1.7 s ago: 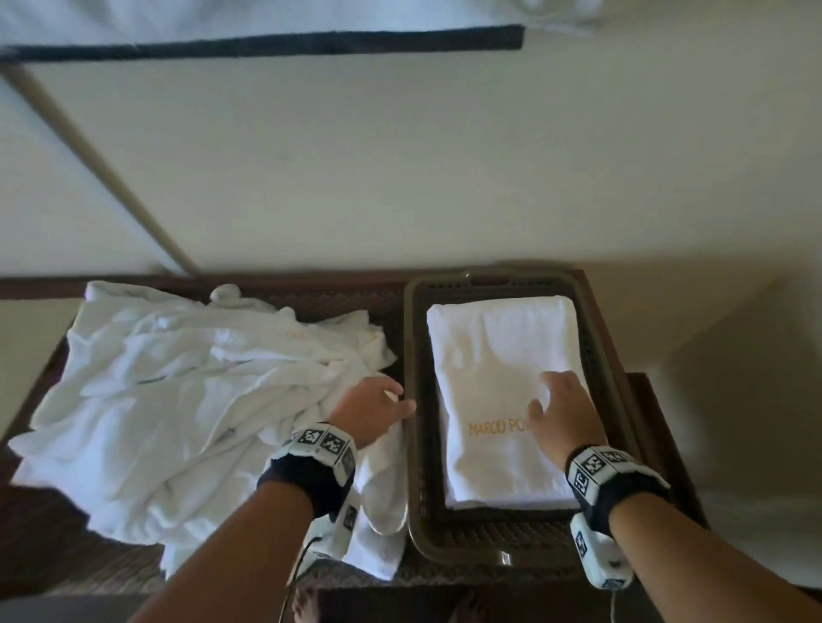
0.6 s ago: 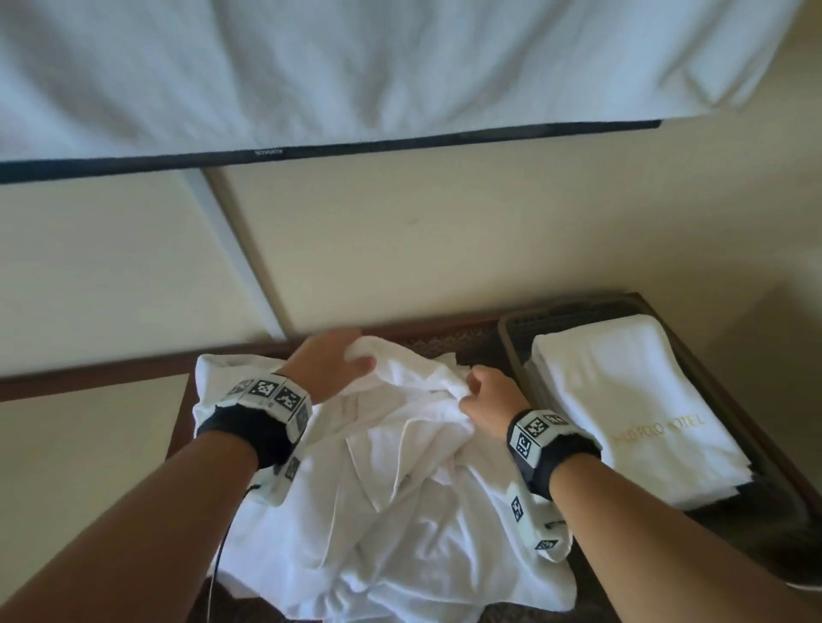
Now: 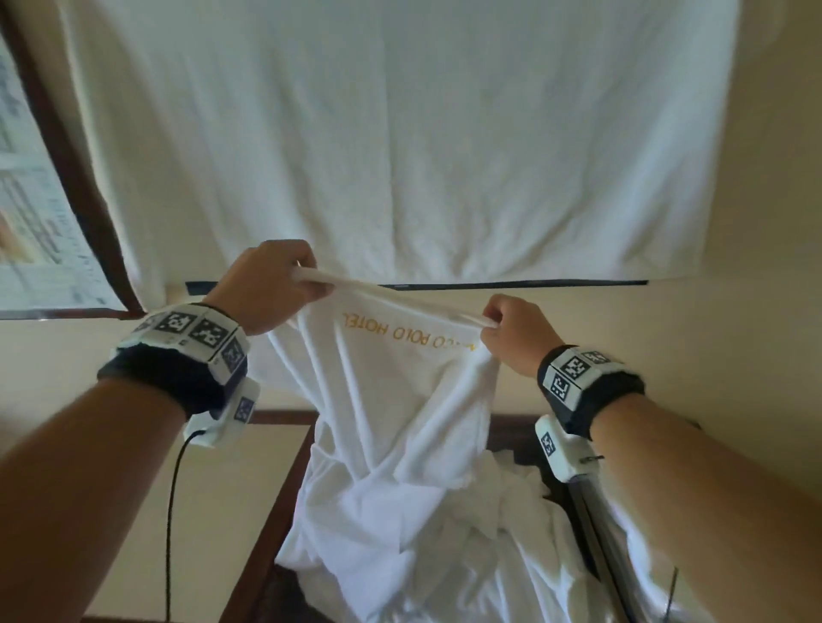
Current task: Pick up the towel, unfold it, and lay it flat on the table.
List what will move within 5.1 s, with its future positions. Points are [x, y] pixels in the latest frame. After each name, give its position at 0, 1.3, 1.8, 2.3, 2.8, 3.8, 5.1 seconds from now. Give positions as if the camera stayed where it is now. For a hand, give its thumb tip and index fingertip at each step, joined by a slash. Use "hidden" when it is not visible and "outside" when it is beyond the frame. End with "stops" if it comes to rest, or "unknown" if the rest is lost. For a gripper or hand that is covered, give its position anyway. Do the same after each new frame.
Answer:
white hotel towel with gold lettering: [392, 424] [28, 619] outside outside [109, 555] outside outside
left hand: [328, 285]/[311, 287] outside outside outside [76, 343]/[131, 353] outside outside
right hand: [492, 331]/[486, 326] [144, 446]/[177, 445] outside/[4, 458] [182, 374]/[161, 366] [105, 332]/[140, 344] outside outside

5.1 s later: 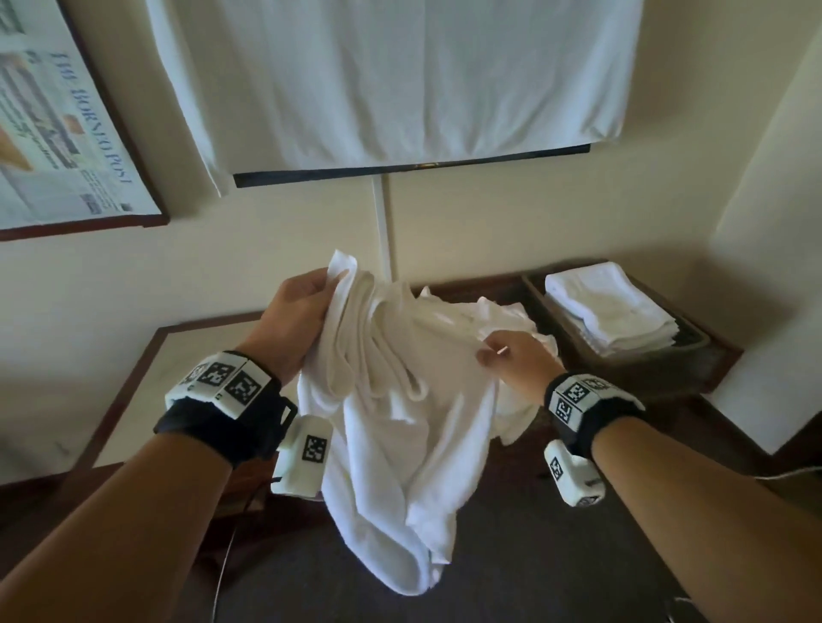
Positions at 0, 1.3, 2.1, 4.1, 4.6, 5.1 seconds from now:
white hotel towel with gold lettering: [405, 424] outside outside [148, 451] [108, 431] [101, 423]
left hand: [351, 279]/[362, 298] outside outside [131, 255]/[134, 271] [62, 236]/[58, 245] outside
right hand: [479, 354]/[487, 362] [169, 265]/[147, 271] outside [272, 341]/[269, 345] [170, 391]/[160, 402] [337, 467]/[353, 449]

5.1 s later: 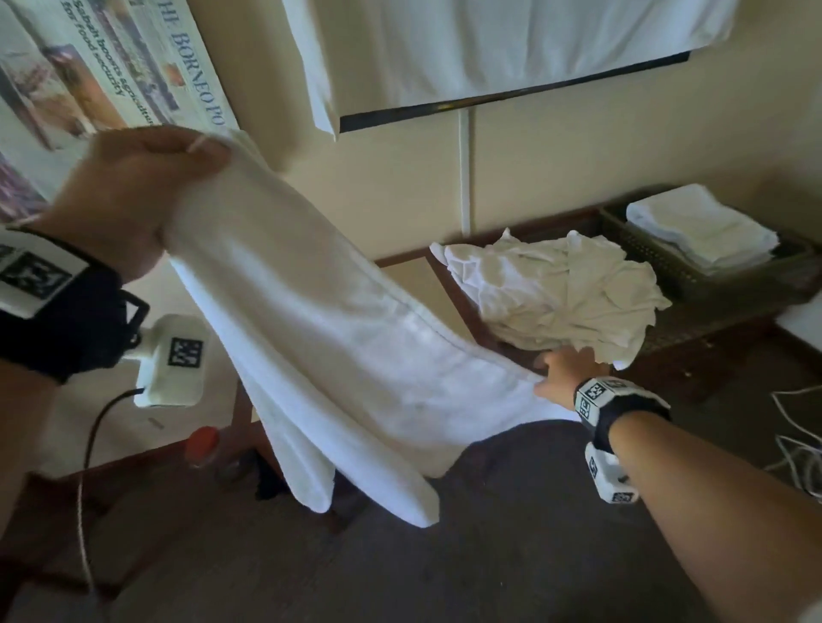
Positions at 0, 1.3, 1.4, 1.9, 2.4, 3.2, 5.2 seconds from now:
white hotel towel with gold lettering: [353, 353] [428, 297] [438, 301] [446, 324] [443, 302] [387, 395] [347, 309]
left hand: [238, 152]/[244, 163] [338, 289]/[333, 319] [349, 243]/[342, 277] [375, 270]/[366, 269] [305, 389]/[308, 375] [211, 364]/[210, 374] [217, 262]/[221, 259]
right hand: [535, 387]/[537, 372] [434, 60]/[433, 71] [446, 91]/[444, 91] [411, 152]/[434, 163] [447, 143]/[447, 151] [470, 281]/[472, 278] [420, 228]/[433, 220]

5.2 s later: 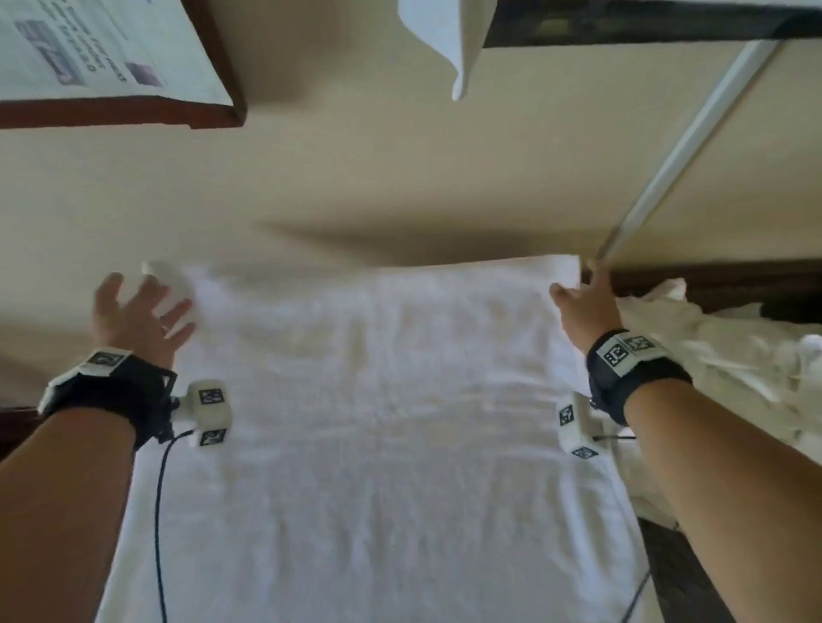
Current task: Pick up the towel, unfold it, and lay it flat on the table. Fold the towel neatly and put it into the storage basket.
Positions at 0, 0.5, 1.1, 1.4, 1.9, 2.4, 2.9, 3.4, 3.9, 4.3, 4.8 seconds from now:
white hotel towel with gold lettering: [379, 437] [381, 440] [375, 464] [376, 466] [380, 448] [361, 488] [332, 494] [328, 476] [329, 482] [339, 483] [357, 487]
left hand: [141, 284]/[152, 272] [273, 356]/[259, 329] [261, 506]/[245, 453] [272, 507]/[252, 447] [278, 423]/[257, 381] [233, 610]/[217, 536] [298, 559]/[279, 500] [297, 548]/[278, 490] [277, 570]/[260, 504] [270, 580]/[259, 506] outside/[283, 609]
right hand: [553, 284]/[578, 265] [478, 358]/[490, 322] [526, 512]/[545, 454] [511, 525]/[546, 458] [502, 430]/[530, 380] [614, 572]/[636, 545] [463, 538]/[477, 566] [568, 603]/[573, 610] [591, 621]/outside [423, 541]/[425, 544] outside

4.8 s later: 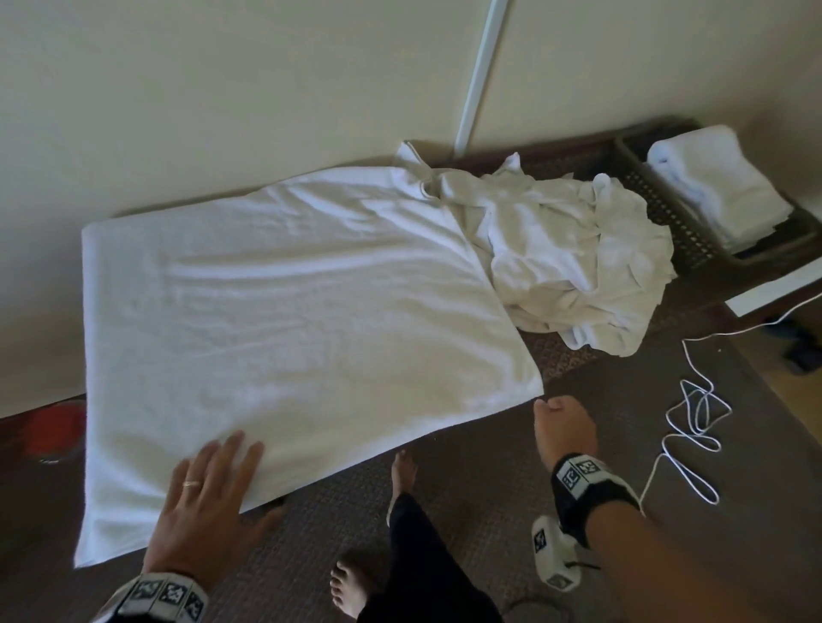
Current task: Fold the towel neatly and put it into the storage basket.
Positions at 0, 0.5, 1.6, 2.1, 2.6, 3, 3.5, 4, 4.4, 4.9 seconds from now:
white hotel towel with gold lettering: [295, 340] [309, 337] [315, 349] [304, 306] [298, 284] [304, 311] [310, 341] [316, 319] [312, 304] [313, 347]
left hand: [278, 508]/[255, 457] [191, 552]/[179, 494] [151, 521]/[176, 502] [78, 352]/[106, 341] [191, 343]/[169, 315] [227, 414]/[189, 377] [219, 387]/[194, 373] [199, 253]/[192, 211] [185, 236]/[172, 230] [132, 313]/[108, 315]
right hand: [540, 404]/[544, 410] [454, 433]/[437, 383] [505, 390]/[495, 390] [464, 253]/[454, 257] [417, 264]/[416, 245] [416, 332]/[422, 294] [430, 307]/[433, 292] [401, 211]/[380, 186] [389, 201]/[391, 193] [448, 252]/[450, 240]

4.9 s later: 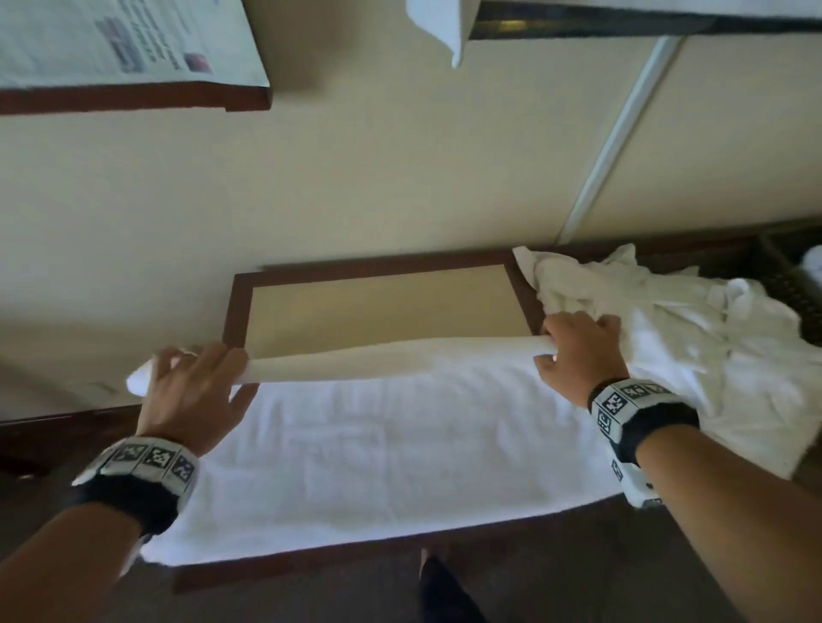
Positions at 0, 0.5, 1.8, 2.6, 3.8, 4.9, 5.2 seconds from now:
white hotel towel with gold lettering: [392, 437] [384, 450] [376, 435] [483, 348] [458, 363] [513, 345] [718, 344]
left hand: [247, 376]/[229, 374] [249, 521]/[267, 485] [351, 499]/[325, 468] [420, 440]/[403, 430] [377, 406]/[405, 384] [486, 341]/[464, 326] [689, 335]/[654, 315]
right hand: [545, 358]/[549, 346] [578, 474]/[550, 431] [566, 435]/[595, 415] [624, 227]/[630, 209] [509, 456]/[492, 415] [558, 357]/[584, 357] [782, 364]/[809, 367]

